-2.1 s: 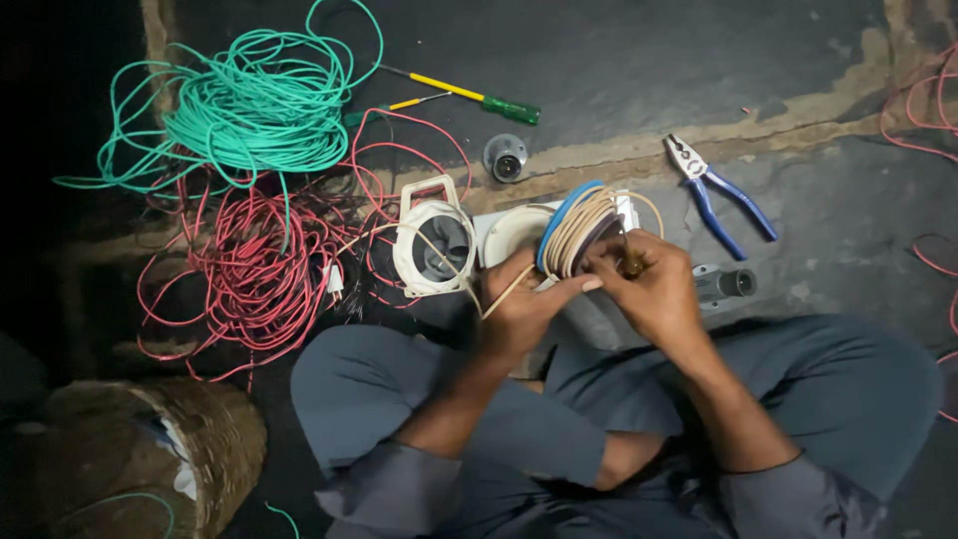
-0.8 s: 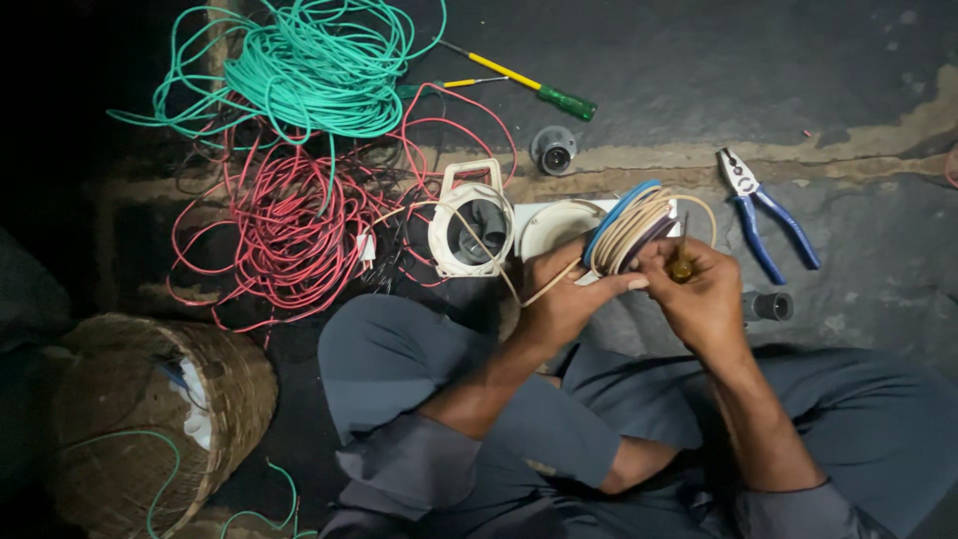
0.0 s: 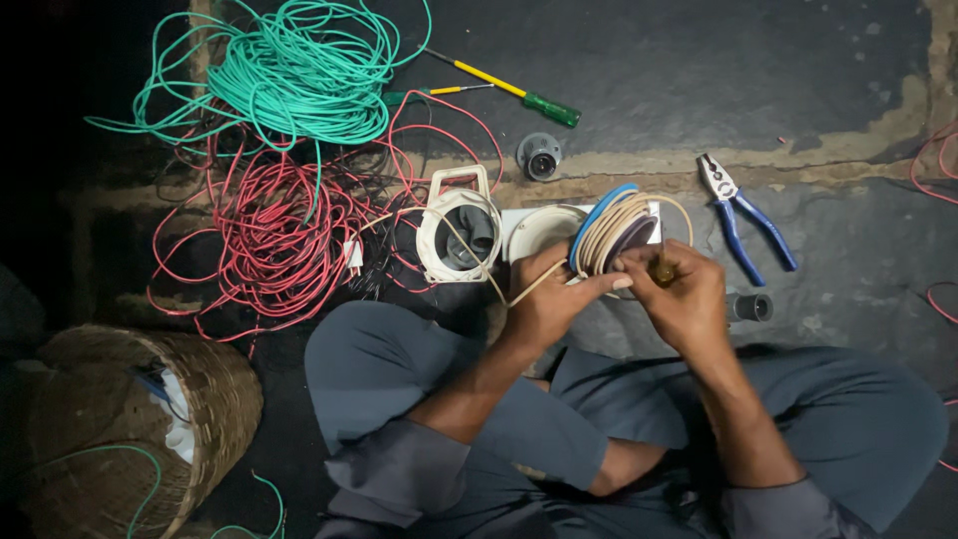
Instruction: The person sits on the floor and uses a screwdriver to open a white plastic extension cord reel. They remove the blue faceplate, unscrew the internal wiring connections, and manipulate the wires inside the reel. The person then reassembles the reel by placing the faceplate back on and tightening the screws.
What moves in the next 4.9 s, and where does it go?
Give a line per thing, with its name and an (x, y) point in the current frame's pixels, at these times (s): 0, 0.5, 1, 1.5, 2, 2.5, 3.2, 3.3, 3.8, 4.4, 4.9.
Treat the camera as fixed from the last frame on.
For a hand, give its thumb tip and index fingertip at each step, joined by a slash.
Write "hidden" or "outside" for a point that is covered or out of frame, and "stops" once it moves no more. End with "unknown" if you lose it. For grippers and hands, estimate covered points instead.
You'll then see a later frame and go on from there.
blue reel spool wound with cream cord: (615, 232) (608, 253) (598, 298) (598, 301) (597, 305) (601, 304) (600, 311) (598, 313) stops
small amber-handled screwdriver: (662, 266) (644, 286) (624, 308) (637, 307) (633, 313) stops
left hand: (623, 282)/(606, 258) (613, 271)/(599, 227) (608, 265)/(608, 265) (605, 264)/(607, 262) (606, 271)/(609, 269) (605, 271)/(607, 270) (605, 274)/(611, 276) (608, 273)/(612, 282) (606, 271)/(606, 279) (603, 271)/(606, 276) (600, 277)/(605, 276)
right hand: (623, 263)/(628, 259) (625, 304)/(615, 277) (624, 321)/(609, 298) (617, 319)/(612, 295) (613, 325)/(605, 300) (611, 318)/(610, 295) (622, 324)/(611, 302) (621, 323)/(610, 303) (613, 324)/(614, 298) (615, 326)/(609, 299) (611, 323)/(608, 304)

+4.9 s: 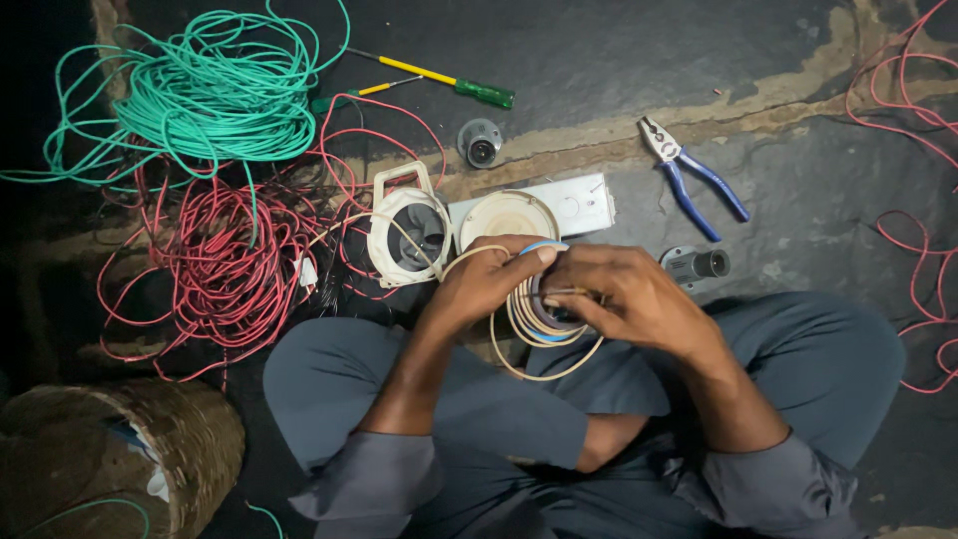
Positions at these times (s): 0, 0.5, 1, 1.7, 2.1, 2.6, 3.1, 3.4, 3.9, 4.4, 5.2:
blue reel spool wound with cream cord: (545, 296) (542, 301) (533, 298) (531, 300) (529, 298) (532, 299) (530, 299) (528, 299) (528, 301) (531, 302) (543, 213)
small amber-handled screwdriver: (584, 293) (584, 295) (562, 300) (561, 309) (557, 304) (556, 310) (559, 314) (558, 307) (557, 310) (561, 297) (610, 257)
left hand: (546, 257)/(554, 255) (537, 255)/(549, 256) (527, 255)/(545, 249) (526, 256)/(545, 254) (522, 252)/(540, 252) (528, 256)/(547, 254) (528, 259)/(549, 251) (525, 258)/(544, 253) (527, 260)/(546, 251) (525, 255)/(546, 254) (530, 248)/(508, 194)
right hand: (558, 305)/(553, 286) (556, 305)/(554, 286) (557, 309)/(542, 286) (561, 312)/(536, 291) (558, 307)/(540, 288) (557, 303)/(539, 290) (564, 309)/(539, 296) (555, 317)/(546, 293) (547, 319)/(540, 296) (557, 305)/(544, 282) (576, 252)/(584, 238)

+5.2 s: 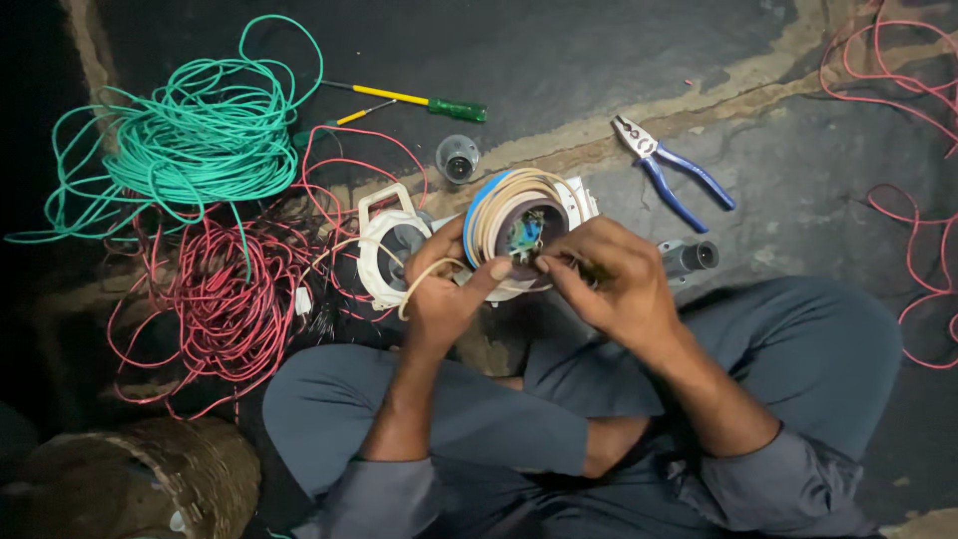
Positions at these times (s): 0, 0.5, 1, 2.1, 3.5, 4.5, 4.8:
blue reel spool wound with cream cord: (516, 228) (516, 222) (518, 219) (517, 217) (506, 224) (494, 236) (491, 237)
small amber-handled screwdriver: (581, 266) (571, 257) (574, 254) (578, 240) (572, 226) (589, 234) (575, 244)
right hand: (547, 265)/(553, 251) (541, 259)/(543, 236) (543, 259)/(553, 242) (539, 244)/(544, 233) (531, 242)/(535, 214) (558, 227)/(536, 209) (534, 263)/(536, 203)

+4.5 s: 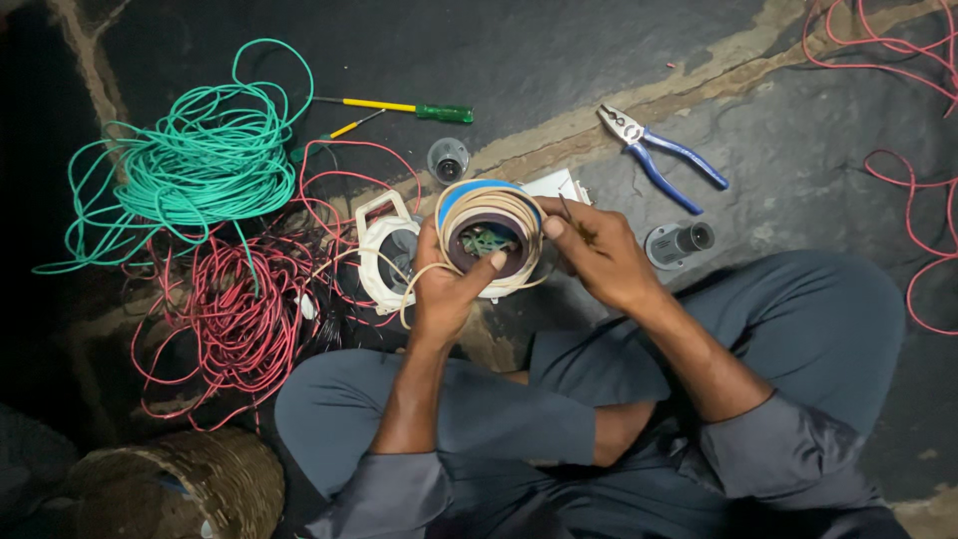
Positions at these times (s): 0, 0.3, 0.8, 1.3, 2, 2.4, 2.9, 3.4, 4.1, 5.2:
blue reel spool wound with cream cord: (488, 234) (485, 235) (445, 242) (335, 355) (323, 389) (332, 323) (459, 241) (479, 255) (473, 237) (467, 238)
small amber-handled screwdriver: (579, 226) (568, 237) (610, 225) (606, 217) (590, 216) (605, 188) (557, 234) (548, 221) (537, 265) (532, 272)
left hand: (502, 257)/(467, 209) (503, 252)/(463, 208) (427, 265)/(442, 213) (347, 315)/(354, 303) (399, 342)/(392, 344) (348, 329)/(384, 274) (464, 260)/(421, 212) (486, 282)/(461, 224) (495, 277)/(441, 210) (492, 274)/(436, 210)
right hand: (547, 221)/(527, 204) (528, 257)/(527, 199) (568, 238)/(545, 200) (568, 225)/(547, 215) (552, 220)/(539, 213) (573, 192)/(588, 175) (525, 257)/(520, 216) (521, 255)/(520, 215) (553, 282)/(536, 259) (540, 291)/(519, 263)

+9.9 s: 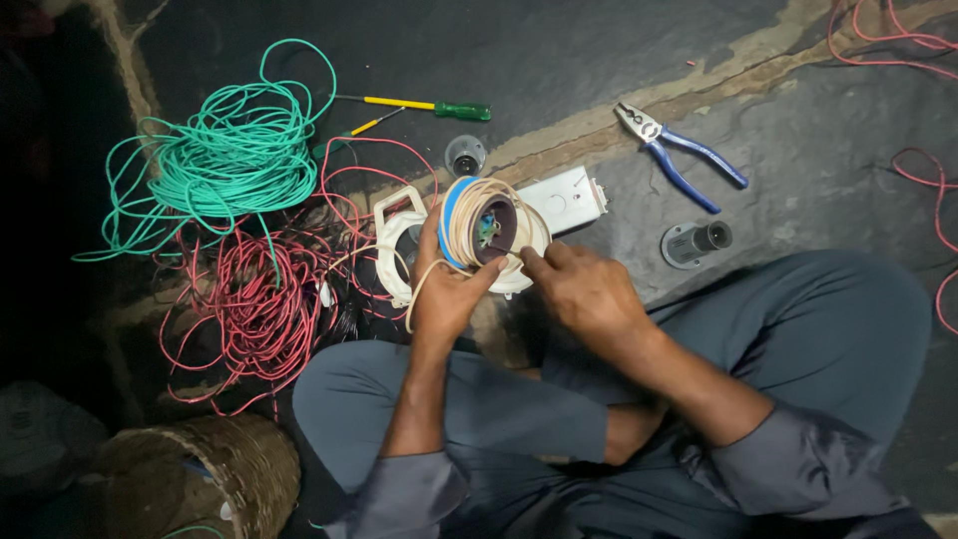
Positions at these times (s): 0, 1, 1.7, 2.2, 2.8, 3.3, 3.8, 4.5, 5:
small amber-handled screwdriver: (533, 260) (532, 267) (527, 263) (528, 260) (547, 247) (552, 245) (543, 249) stops
right hand: (545, 284)/(529, 252) (532, 281)/(532, 266) (534, 279)/(529, 265) (529, 258)/(532, 256) (558, 268)/(534, 240) (562, 268)/(532, 241) (550, 276)/(526, 245) stops

